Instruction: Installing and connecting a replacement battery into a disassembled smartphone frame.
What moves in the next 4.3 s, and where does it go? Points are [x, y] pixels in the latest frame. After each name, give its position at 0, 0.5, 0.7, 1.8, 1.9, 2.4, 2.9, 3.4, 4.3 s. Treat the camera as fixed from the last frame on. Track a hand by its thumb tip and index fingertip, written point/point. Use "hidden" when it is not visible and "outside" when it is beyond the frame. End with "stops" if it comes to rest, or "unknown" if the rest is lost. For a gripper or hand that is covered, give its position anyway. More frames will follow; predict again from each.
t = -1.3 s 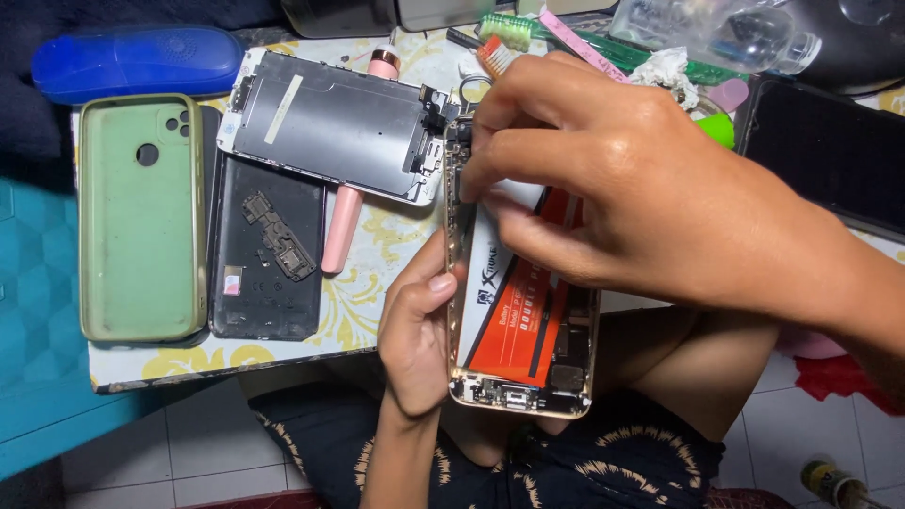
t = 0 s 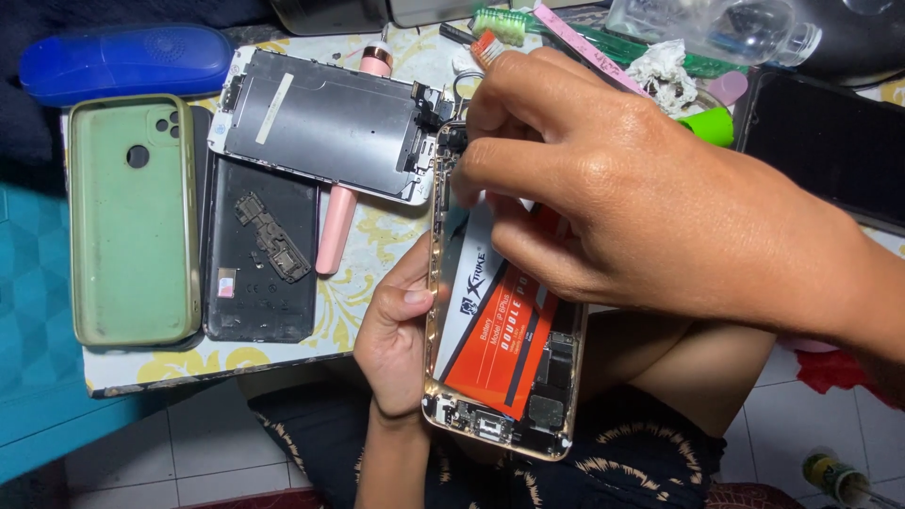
open smartphone frame with orange and white battery: [509, 290] [512, 281] [513, 273] [514, 242] [516, 244] [514, 244] [504, 262] [505, 265] [514, 276]
left hand: [431, 293]/[479, 208] [431, 289]/[476, 205] [436, 279]/[480, 223] [495, 280]/[477, 207] [496, 281]/[483, 216] [495, 276]/[475, 201] [481, 271]/[489, 226] [463, 290]/[463, 226] [487, 301]/[479, 230]
right hand: [487, 200]/[474, 179] [480, 212]/[428, 187] [486, 217]/[425, 187] [487, 263]/[477, 251] [485, 268]/[481, 252] [487, 254]/[488, 244] [466, 256]/[457, 247] [570, 236]/[553, 211] [529, 266]/[512, 236]

